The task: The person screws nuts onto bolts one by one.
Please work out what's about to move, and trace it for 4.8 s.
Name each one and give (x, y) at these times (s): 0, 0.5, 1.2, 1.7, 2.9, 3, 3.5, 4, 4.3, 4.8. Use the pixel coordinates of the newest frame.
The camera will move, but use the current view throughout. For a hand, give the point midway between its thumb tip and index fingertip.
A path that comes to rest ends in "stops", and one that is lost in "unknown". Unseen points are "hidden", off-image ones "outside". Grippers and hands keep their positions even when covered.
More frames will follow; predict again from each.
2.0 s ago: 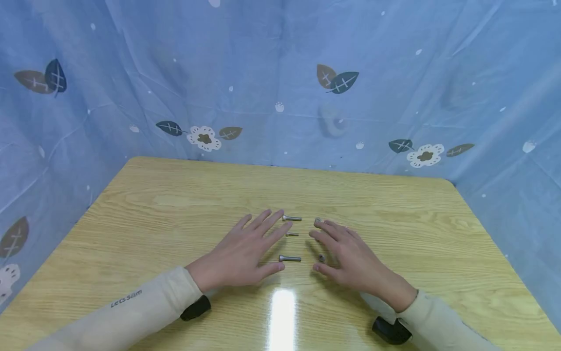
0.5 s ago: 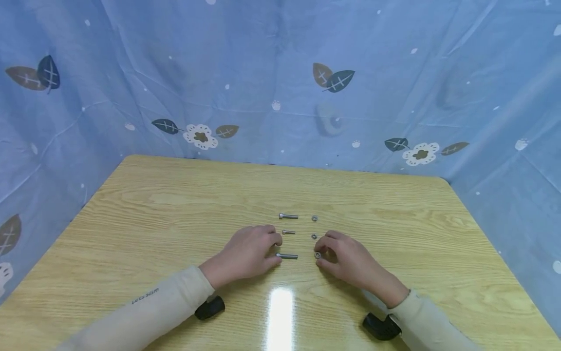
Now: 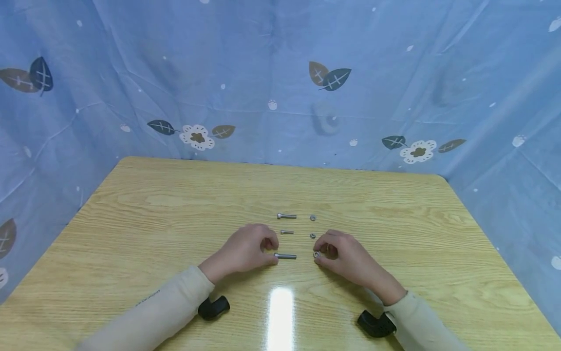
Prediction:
large silver bolt: (286, 256) (285, 255) (288, 247) (295, 241) stops
large silver hex nut: (316, 255) (317, 254) (317, 248) (313, 240) stops
left hand: (278, 258) (277, 258) (281, 250) (286, 242) (291, 241) stops
right hand: (316, 258) (316, 258) (317, 252) (314, 242) (311, 239) (312, 240) (312, 239) (312, 241) (316, 235) (312, 243)

